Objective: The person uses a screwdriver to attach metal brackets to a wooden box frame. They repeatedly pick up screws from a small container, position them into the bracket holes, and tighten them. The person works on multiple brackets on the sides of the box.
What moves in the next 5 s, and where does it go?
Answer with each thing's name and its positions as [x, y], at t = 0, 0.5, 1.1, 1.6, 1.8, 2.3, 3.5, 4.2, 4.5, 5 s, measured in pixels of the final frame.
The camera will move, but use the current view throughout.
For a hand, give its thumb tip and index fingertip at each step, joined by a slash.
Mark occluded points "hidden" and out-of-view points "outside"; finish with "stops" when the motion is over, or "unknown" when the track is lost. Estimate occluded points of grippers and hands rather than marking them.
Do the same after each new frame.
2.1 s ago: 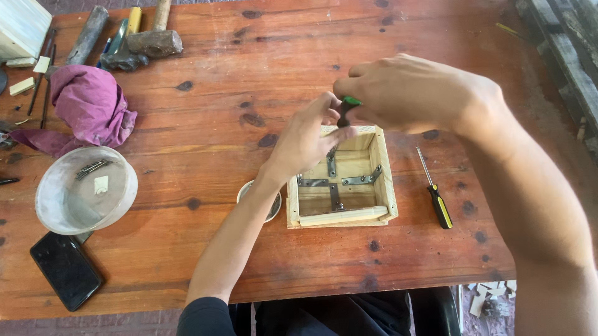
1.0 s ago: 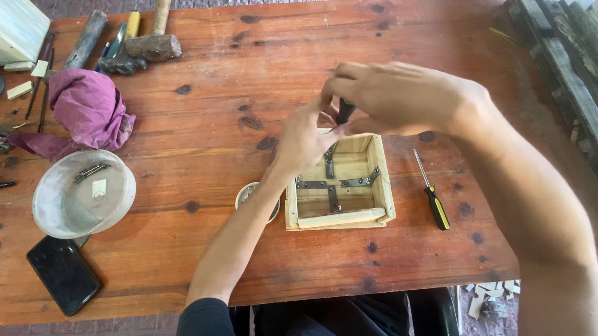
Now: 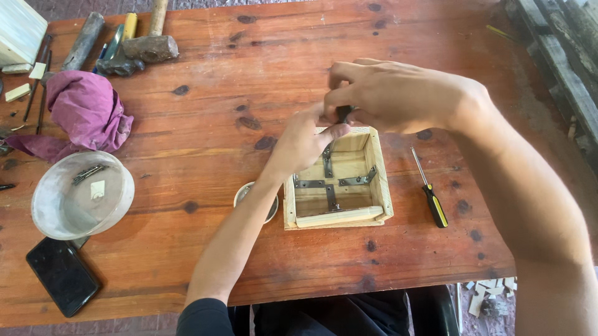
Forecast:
green and black screwdriver: [343, 114] [350, 111] [349, 110] [350, 115] [367, 128] [379, 147] [376, 161] [356, 170] [356, 175] [353, 170]
left hand: [349, 129]/[338, 129] [345, 123]/[341, 123] [358, 131]/[336, 121] [352, 137]/[339, 122] [361, 152]/[346, 133] [303, 156]/[316, 161] [271, 190]/[272, 185] [345, 186]/[343, 167] [350, 187]/[351, 185] [352, 196]/[331, 177]
right hand: [351, 123]/[335, 123] [357, 113]/[343, 118] [354, 131]/[347, 100] [337, 143]/[353, 111] [360, 120]/[378, 112] [382, 141]/[389, 132] [366, 169]/[379, 148] [346, 183]/[357, 159] [348, 188]/[339, 162] [329, 172]/[361, 159]

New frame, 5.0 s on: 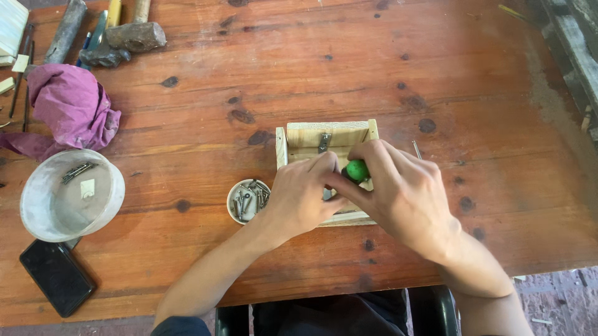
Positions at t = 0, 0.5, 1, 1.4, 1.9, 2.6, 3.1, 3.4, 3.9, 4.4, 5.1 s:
green and black screwdriver: [351, 173] [345, 204] [340, 193] [353, 200] [347, 191] [354, 196] [348, 197] [344, 197] [351, 199] [348, 201] [352, 207]
left hand: [352, 197]/[329, 179] [343, 209]/[358, 190] [358, 210]/[344, 173] [350, 213]/[359, 180] [346, 204]/[353, 189] [353, 207]/[346, 188] [350, 210]/[357, 173] [349, 213]/[346, 193] [346, 207]/[340, 200] [344, 209]/[344, 196] [353, 221]/[335, 190]
right hand: [325, 177]/[360, 163] [348, 210]/[318, 187] [339, 204]/[336, 180] [334, 229]/[351, 179] [364, 198]/[352, 178] [349, 213]/[345, 183] [347, 220]/[340, 186] [365, 202]/[350, 191] [369, 204]/[346, 193] [348, 218]/[342, 195] [337, 225]/[341, 191]

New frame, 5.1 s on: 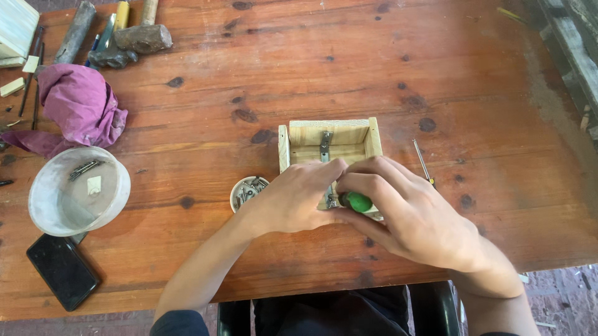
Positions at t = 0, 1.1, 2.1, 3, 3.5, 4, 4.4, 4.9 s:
green and black screwdriver: [353, 201] [394, 190] [367, 184] [373, 146] [370, 146] [369, 142] [358, 152] [359, 148]
left hand: [354, 216]/[337, 185] [318, 187]/[329, 197] [260, 200]/[266, 179] [347, 167]/[346, 155] [358, 158]/[361, 155] [353, 159]/[347, 149] [356, 169]/[355, 163] [351, 167]/[350, 155]
right hand: [339, 217]/[342, 183] [378, 179]/[380, 166] [354, 188]/[357, 166] [359, 149]/[368, 130] [358, 150]/[356, 130] [342, 140]/[382, 137] [345, 161]/[336, 123] [340, 155]/[368, 131]

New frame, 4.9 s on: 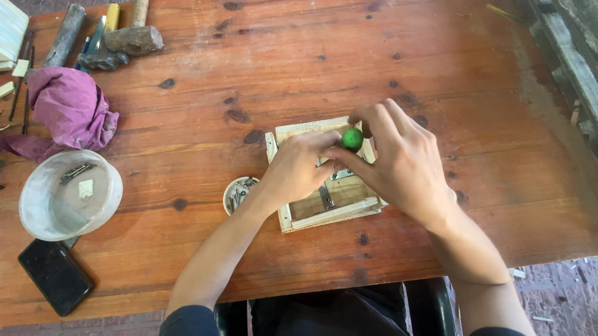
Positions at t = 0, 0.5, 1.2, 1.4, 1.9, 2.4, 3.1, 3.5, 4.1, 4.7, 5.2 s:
green and black screwdriver: [349, 143] [346, 140] [355, 144] [347, 144] [351, 138] [356, 138] [357, 141] [359, 137] [352, 139] [359, 141] [375, 145]
left hand: [343, 163]/[341, 151] [346, 154]/[344, 150] [361, 169]/[340, 148] [352, 160]/[349, 153] [354, 160]/[334, 145] [348, 163]/[338, 148] [362, 168]/[343, 148] [354, 158]/[347, 148] [357, 158]/[336, 144] [363, 167]/[346, 138] [355, 163]/[357, 148]
right hand: [330, 150]/[357, 125] [349, 138]/[339, 122] [338, 148]/[356, 138] [346, 144]/[341, 129] [332, 140]/[356, 126] [335, 149]/[354, 109] [346, 138]/[363, 129] [348, 143]/[355, 115] [338, 136]/[357, 124] [343, 135]/[373, 125] [348, 142]/[356, 107]

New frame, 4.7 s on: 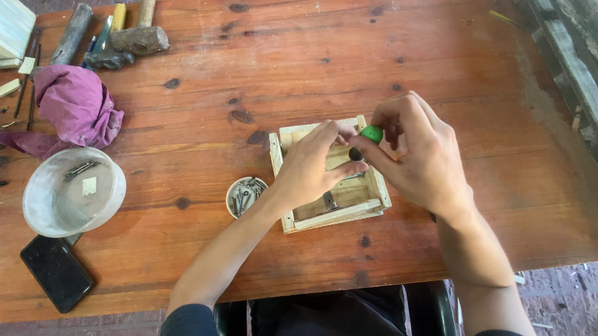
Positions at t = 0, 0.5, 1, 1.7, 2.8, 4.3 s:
green and black screwdriver: [364, 143] [380, 147] [360, 140] [362, 142] [364, 144] [414, 161]
left hand: [367, 169]/[351, 140] [360, 165]/[362, 150] [358, 159]/[353, 159] [359, 158]/[362, 149] [362, 157]/[365, 152] [308, 164]/[304, 160]
right hand: [349, 137]/[379, 127] [354, 143]/[363, 109] [352, 144]/[353, 129] [382, 141]/[362, 127] [392, 143]/[362, 128] [406, 155]/[418, 135]

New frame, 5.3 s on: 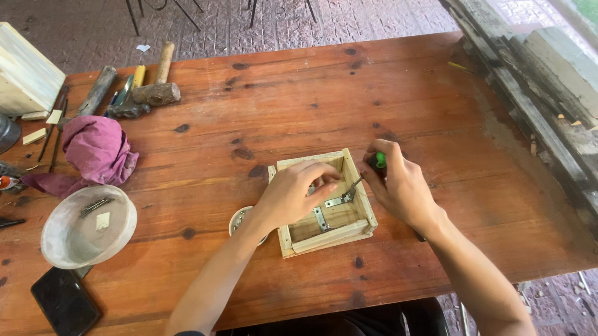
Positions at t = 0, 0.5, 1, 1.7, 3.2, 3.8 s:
green and black screwdriver: [374, 165] [364, 156] [359, 156] [365, 166] [366, 164] [390, 180]
left hand: [329, 188]/[334, 179] [354, 176]/[357, 169] [363, 179]/[347, 165] [377, 184]/[363, 164] [374, 185]/[359, 166] [325, 191]/[329, 194]
right hand: [359, 165]/[369, 147] [356, 156]/[351, 145] [349, 159]/[365, 147] [363, 170]/[381, 159] [364, 176]/[365, 157] [385, 178]/[398, 170]

